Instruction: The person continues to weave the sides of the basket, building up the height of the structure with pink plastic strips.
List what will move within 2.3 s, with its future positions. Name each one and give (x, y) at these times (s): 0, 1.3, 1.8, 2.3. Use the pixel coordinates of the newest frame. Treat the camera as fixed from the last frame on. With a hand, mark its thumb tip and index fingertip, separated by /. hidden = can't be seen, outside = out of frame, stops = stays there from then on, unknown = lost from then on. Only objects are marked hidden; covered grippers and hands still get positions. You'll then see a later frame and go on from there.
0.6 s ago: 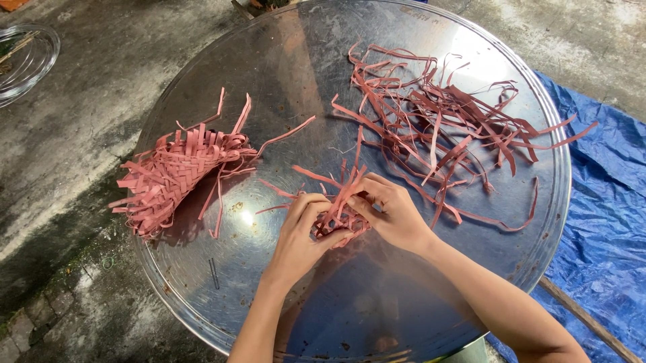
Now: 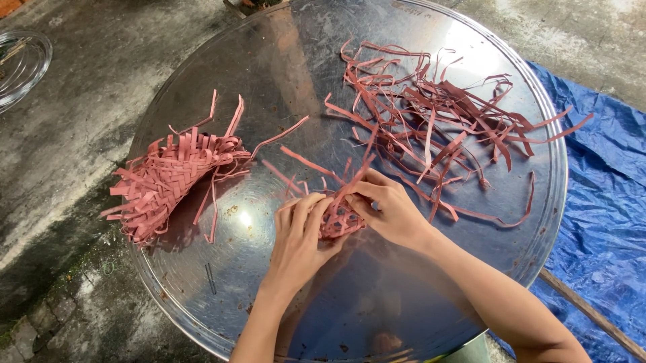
left hand: (346, 234)/(331, 201) (329, 210)/(330, 205) (309, 203)/(305, 204) (310, 204)/(305, 201)

